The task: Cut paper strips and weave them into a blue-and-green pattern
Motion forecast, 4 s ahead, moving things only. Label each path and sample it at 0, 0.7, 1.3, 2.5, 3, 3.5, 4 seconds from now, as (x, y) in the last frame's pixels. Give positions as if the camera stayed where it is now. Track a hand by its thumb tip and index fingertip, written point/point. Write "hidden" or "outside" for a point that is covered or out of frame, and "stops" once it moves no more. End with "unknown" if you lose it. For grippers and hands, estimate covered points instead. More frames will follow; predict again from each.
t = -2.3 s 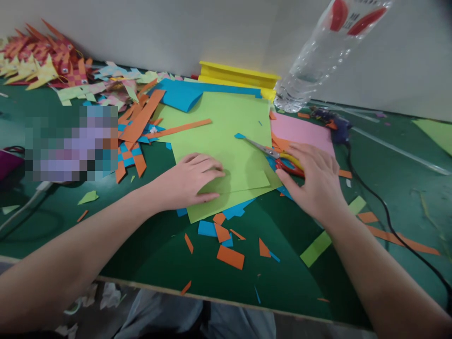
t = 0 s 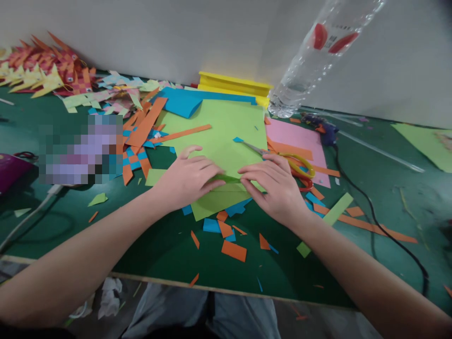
long light-green paper strip: (212, 179) (200, 155) (208, 165) (194, 149) (210, 160) (273, 145) (310, 163)
left hand: (225, 181)/(219, 177) (210, 139)/(209, 153) (205, 134)/(199, 146) (199, 139)/(195, 137) (226, 157)/(217, 151) (216, 146)/(222, 150) (237, 191)/(229, 176)
right hand: (244, 178)/(240, 184) (223, 179)/(224, 174) (223, 191)/(225, 177) (217, 212)/(214, 176) (213, 215)/(210, 198) (227, 189)/(228, 179) (237, 170)/(249, 168)

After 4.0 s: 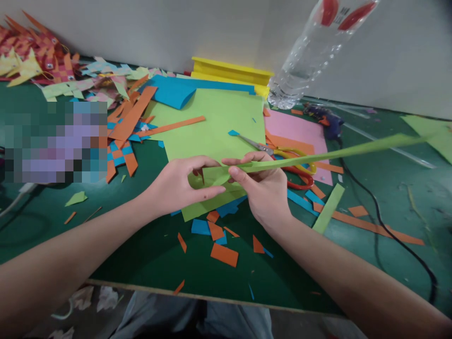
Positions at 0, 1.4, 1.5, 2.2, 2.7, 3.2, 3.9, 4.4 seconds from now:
long light-green paper strip: (311, 158) (305, 167) (305, 168) (313, 170) (314, 176) (323, 188) (289, 151) (283, 147)
left hand: (228, 190)/(220, 172) (220, 176)/(215, 179) (219, 176)/(216, 179) (221, 176)/(217, 185) (221, 177)/(213, 186) (225, 185)/(213, 187) (225, 187)/(206, 188) (225, 186)/(202, 187)
right hand: (226, 166)/(242, 164) (228, 166)/(231, 166) (228, 166)/(231, 166) (229, 165)/(232, 165) (229, 165)/(230, 170) (223, 172)/(225, 173) (236, 157)/(237, 163) (240, 154)/(239, 164)

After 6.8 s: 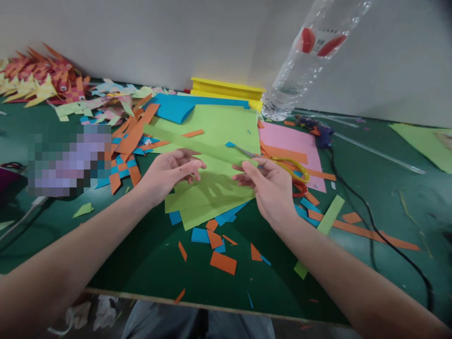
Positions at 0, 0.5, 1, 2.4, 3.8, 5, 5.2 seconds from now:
long light-green paper strip: (199, 147) (176, 159) (187, 157) (197, 175) (175, 185) (170, 183) (171, 187)
scissors with red and yellow handles: (261, 159) (261, 159) (261, 159) (261, 159) (261, 159) (257, 178) (256, 184)
left hand: (204, 164)/(203, 160) (218, 190)/(212, 192) (199, 157)/(185, 170) (205, 178)/(206, 170) (205, 180)/(215, 177) (202, 175)/(194, 181) (205, 179)/(195, 186)
right hand: (242, 161)/(248, 162) (210, 196)/(213, 196) (213, 194)/(227, 205) (225, 178)/(238, 197) (275, 175)/(275, 166) (266, 195)/(268, 170) (269, 200)/(266, 175)

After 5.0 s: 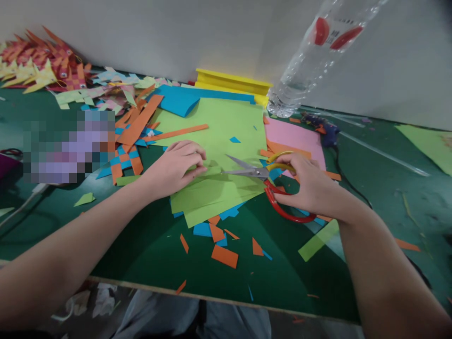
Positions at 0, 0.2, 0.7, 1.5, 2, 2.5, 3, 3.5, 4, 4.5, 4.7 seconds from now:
long light-green paper strip: (173, 175) (174, 179) (173, 181) (172, 180) (171, 180) (172, 181) (172, 181) (173, 185) (198, 185) (210, 183) (211, 183)
scissors with red and yellow handles: (261, 173) (261, 180) (257, 186) (255, 185) (254, 186) (255, 184) (253, 187) (259, 184) (266, 180) (258, 182) (260, 183)
left hand: (206, 168)/(197, 175) (209, 173)/(198, 180) (209, 175)/(210, 173) (206, 175)/(221, 180) (205, 175)/(221, 182) (206, 174)/(221, 179) (201, 174)/(221, 182) (210, 176)/(223, 172) (209, 188)/(195, 183) (217, 177)/(208, 180) (216, 177)/(216, 175)
right hand: (269, 191)/(273, 167) (272, 196)/(270, 171) (270, 200)/(264, 179) (269, 196)/(261, 174) (270, 195)/(261, 175) (270, 195)/(263, 174) (267, 197)/(259, 177) (274, 195)/(268, 173) (273, 197)/(274, 173) (270, 197)/(266, 173) (271, 198)/(266, 174)

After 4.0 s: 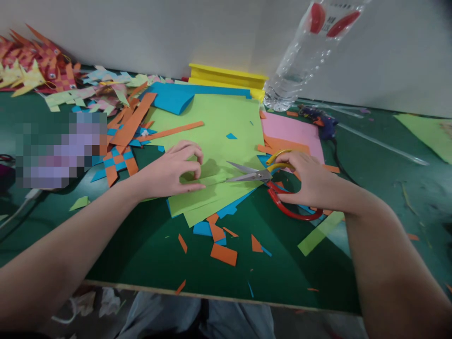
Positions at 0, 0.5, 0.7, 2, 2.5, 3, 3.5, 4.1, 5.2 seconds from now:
long light-green paper strip: (194, 184) (207, 181) (208, 182) (207, 183) (206, 184) (206, 184) (205, 184) (205, 184) (208, 188)
scissors with red and yellow handles: (264, 175) (255, 178) (257, 179) (255, 177) (250, 180) (246, 180) (245, 182) (242, 184) (253, 181)
left hand: (205, 186)/(192, 182) (213, 175)/(205, 178) (213, 175)/(213, 173) (210, 174)/(225, 176) (207, 174)/(225, 176) (207, 175)/(225, 176) (205, 173)/(224, 176) (207, 169)/(224, 168) (215, 181)/(224, 172)
right hand: (271, 193)/(272, 168) (268, 193)/(264, 169) (269, 193)/(264, 169) (270, 188)/(261, 166) (264, 189)/(256, 169) (261, 190)/(253, 170) (258, 191)/(251, 172) (257, 192)/(249, 173) (267, 191)/(261, 171)

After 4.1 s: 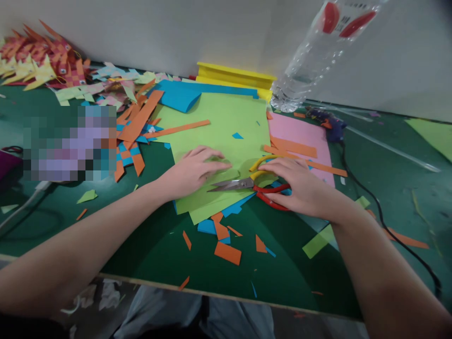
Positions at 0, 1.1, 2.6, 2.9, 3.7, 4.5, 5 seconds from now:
scissors with red and yellow handles: (248, 184) (258, 181) (254, 183) (254, 185) (248, 193) (254, 189) (254, 193)
left hand: (213, 168)/(230, 167) (221, 179)/(230, 171) (214, 180)/(229, 181) (213, 179)/(231, 181) (209, 177)/(232, 180) (215, 172)/(227, 166) (216, 174)/(225, 168)
right hand: (263, 193)/(255, 173) (273, 192)/(267, 172) (268, 193)/(261, 173) (269, 193)/(261, 174) (265, 196)/(255, 180) (267, 199)/(265, 180) (269, 203)/(263, 185)

